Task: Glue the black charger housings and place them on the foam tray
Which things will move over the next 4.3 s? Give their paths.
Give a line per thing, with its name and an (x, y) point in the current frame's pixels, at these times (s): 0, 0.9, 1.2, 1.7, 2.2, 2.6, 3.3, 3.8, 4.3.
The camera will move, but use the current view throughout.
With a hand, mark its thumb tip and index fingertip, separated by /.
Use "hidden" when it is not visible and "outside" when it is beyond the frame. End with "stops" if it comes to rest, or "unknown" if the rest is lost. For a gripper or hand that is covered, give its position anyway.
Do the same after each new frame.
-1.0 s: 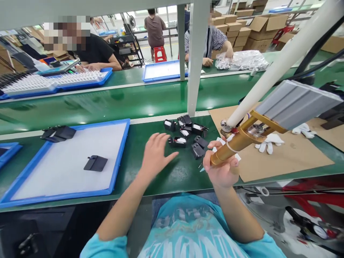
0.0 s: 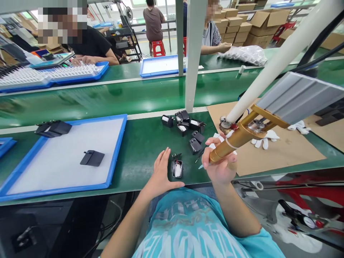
black charger housing: (177, 169) (175, 172) (174, 173) (175, 172) (177, 172) (174, 165) (172, 139) (168, 139) (168, 140)
gold and silver glue dispenser: hidden hidden hidden hidden hidden hidden (237, 92) (213, 77) (213, 77)
black tweezers: (199, 156) (199, 156) (199, 156) (199, 156) (199, 156) (199, 156) (199, 156) (194, 147) (194, 143)
left hand: (183, 183)/(172, 150) (179, 173)/(176, 164) (179, 176)/(176, 168) (181, 173)/(176, 165) (186, 173)/(181, 164) (180, 166)/(175, 161) (176, 144)/(172, 138) stops
right hand: (234, 154)/(220, 142) (211, 150)/(197, 135) (210, 150)/(197, 143) (208, 152)/(196, 140) (202, 155)/(190, 148) (216, 156)/(203, 140) (216, 120)/(220, 110) (213, 150)/(206, 150) (210, 151)/(208, 150)

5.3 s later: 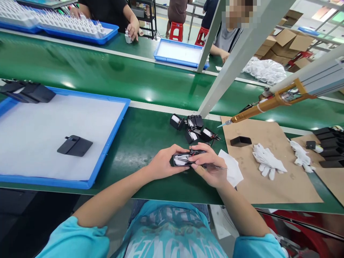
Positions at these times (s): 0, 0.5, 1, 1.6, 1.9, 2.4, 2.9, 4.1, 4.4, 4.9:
black charger housing: (182, 159) (182, 159) (182, 160) (176, 153) (171, 152) (173, 150) (177, 153) (175, 151) (165, 147) (158, 141)
black tweezers: (205, 165) (208, 162) (207, 161) (217, 153) (222, 152) (213, 156) (212, 156) (210, 152) (205, 160) (186, 159)
left hand: (188, 168)/(186, 153) (187, 168)/(185, 154) (187, 168)/(186, 155) (179, 160)/(178, 151) (177, 160)/(177, 145) (177, 152)/(178, 147) (180, 155)/(184, 145) (180, 154)/(181, 145) (164, 132)/(171, 135) (161, 136)/(161, 130)
right hand: (193, 164)/(196, 166) (195, 165)/(198, 166) (194, 165)/(196, 165) (210, 155)/(215, 153) (215, 153)/(220, 145) (206, 158)/(209, 150) (204, 158)/(207, 150) (205, 154)/(205, 147) (199, 159)/(196, 151) (176, 164)/(165, 159)

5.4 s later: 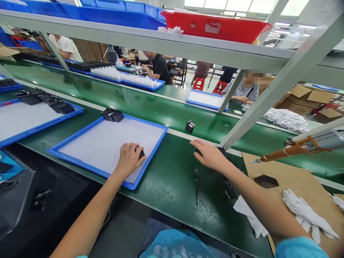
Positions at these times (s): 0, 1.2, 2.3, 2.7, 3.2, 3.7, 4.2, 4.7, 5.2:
black charger housing: (190, 127) (214, 208) (207, 202) (202, 207) (202, 208) (203, 205) (205, 207) (186, 174) (193, 160)
gold and silver glue dispenser: (293, 150) (293, 150) (317, 188) (329, 212) (322, 206) (317, 207) (327, 214) (331, 205) (292, 145)
left hand: (145, 154)/(143, 150) (216, 221)/(212, 191) (209, 212)/(212, 194) (209, 211)/(207, 200) (210, 213)/(207, 202) (211, 211)/(207, 199) (216, 212)/(212, 197) (196, 180)/(190, 168) (201, 164)/(200, 154)
right hand: (196, 153)/(190, 143) (231, 213)/(236, 193) (288, 188)/(278, 173) (293, 216)/(264, 187) (290, 209)/(259, 190) (287, 210)/(257, 181) (293, 218)/(257, 187) (294, 207)/(280, 193) (266, 174)/(283, 165)

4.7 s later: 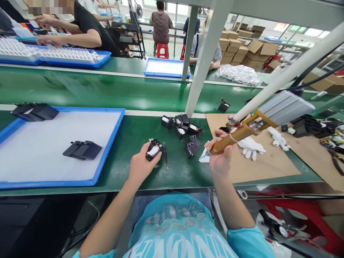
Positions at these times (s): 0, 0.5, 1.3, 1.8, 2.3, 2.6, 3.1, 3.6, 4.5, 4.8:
black charger housing: (154, 150) (160, 134) (162, 138) (167, 146) (167, 146) (166, 147) (167, 148) (168, 148) stops
gold and silver glue dispenser: (242, 132) (228, 92) stops
black tweezers: (166, 156) (166, 156) (176, 157) (175, 158) (178, 158) (179, 158) (183, 160) (184, 157) (187, 159) (186, 160)
left hand: (160, 153)/(154, 143) (164, 137)/(163, 127) (165, 141)/(163, 131) (169, 150)/(169, 137) (169, 150)/(171, 138) (168, 150)/(171, 138) (169, 152)/(171, 137) (169, 151)/(172, 138) (169, 153)/(173, 140) (169, 154)/(174, 140)
right hand: (228, 144)/(222, 137) (216, 126)/(228, 114) (176, 160)/(173, 161) (174, 159)/(173, 162) (176, 160)/(175, 163) (177, 160)/(177, 163) (179, 161)/(178, 162) (181, 160)/(178, 156) stops

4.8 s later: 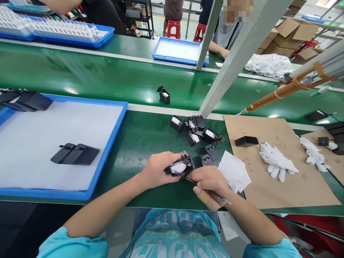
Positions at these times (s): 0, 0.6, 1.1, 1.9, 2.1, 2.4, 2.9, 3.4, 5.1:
black charger housing: (180, 167) (178, 167) (178, 166) (153, 128) (155, 128) (156, 130) (157, 130) (147, 163) (143, 175)
black charger housing: (164, 97) (164, 97) (164, 97) (164, 97) (164, 97) (103, 90) (141, 95) (164, 130) (173, 135)
black tweezers: (204, 188) (209, 173) (213, 175) (175, 160) (176, 162) stops
left hand: (180, 170)/(188, 155) (180, 167)/(188, 159) (181, 171)/(187, 156) (157, 131)/(155, 121) (159, 132)/(156, 123) (158, 133)/(157, 127) (159, 134)/(159, 125) (151, 169)/(153, 157) (150, 175)/(131, 150)
right hand: (198, 188)/(198, 191) (209, 173)/(212, 175) (207, 177)/(210, 179) (186, 165)/(176, 164) (151, 129)/(146, 121) (107, 89)/(111, 80) (142, 96)/(139, 86) (161, 132)/(162, 121) (148, 167)/(138, 169)

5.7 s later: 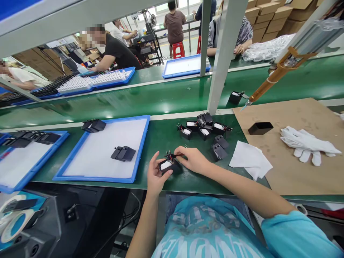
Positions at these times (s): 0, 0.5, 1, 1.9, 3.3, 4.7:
black charger housing: (168, 166) (166, 165) (167, 162) (158, 158) (168, 159) (156, 158)
left hand: (171, 169)/(158, 152) (164, 165)/(165, 159) (161, 163)/(171, 157) (163, 156)/(163, 150) (169, 161)/(169, 152) (158, 157)/(157, 151)
right hand: (179, 158)/(176, 158) (177, 164)/(170, 157) (174, 159)/(172, 156) (179, 160)/(175, 160) (175, 167)/(169, 156) (176, 165)/(168, 158)

